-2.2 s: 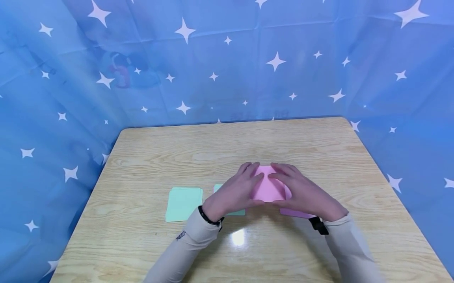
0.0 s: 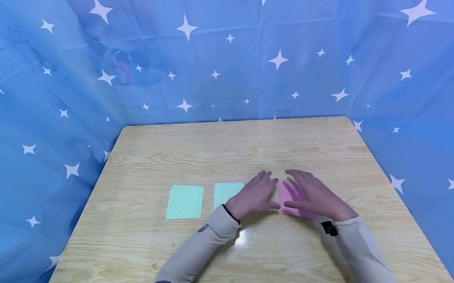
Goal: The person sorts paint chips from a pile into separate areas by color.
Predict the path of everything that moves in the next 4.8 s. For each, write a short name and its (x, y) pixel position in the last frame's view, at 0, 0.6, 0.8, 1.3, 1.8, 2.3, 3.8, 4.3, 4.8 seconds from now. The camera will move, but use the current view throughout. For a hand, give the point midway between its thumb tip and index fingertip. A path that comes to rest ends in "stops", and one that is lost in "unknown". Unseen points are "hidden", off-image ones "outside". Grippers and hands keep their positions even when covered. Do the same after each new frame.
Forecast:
mint green square paint chip: (226, 196) (226, 196) (226, 196) (226, 198) (225, 199) (226, 199) (175, 185) (169, 196) (172, 202)
left hand: (284, 194) (245, 186) (237, 189) (233, 200) (234, 201) (236, 200) (194, 190) (187, 201) (190, 206)
right hand: (290, 188) (260, 179) (253, 185) (240, 198) (238, 200) (237, 198) (196, 190) (188, 202) (190, 205)

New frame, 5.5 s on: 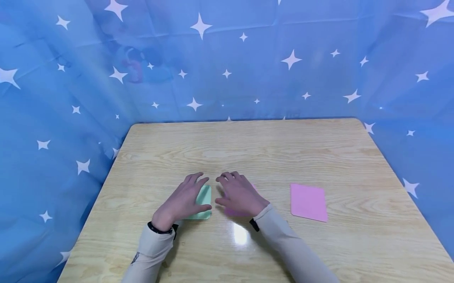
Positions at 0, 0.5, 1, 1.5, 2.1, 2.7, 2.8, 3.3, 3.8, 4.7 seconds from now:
pink square paint chip: (232, 212) (246, 200) (249, 202) (253, 205) (253, 200) (256, 193) (258, 194) (260, 194) (280, 185) (341, 178)
left hand: (215, 193) (240, 200) (245, 204) (244, 206) (243, 202) (239, 196) (239, 195) (238, 195) (249, 187) (299, 180)
right hand: (221, 190) (248, 198) (247, 200) (250, 204) (244, 200) (244, 197) (245, 197) (244, 196) (256, 188) (308, 182)

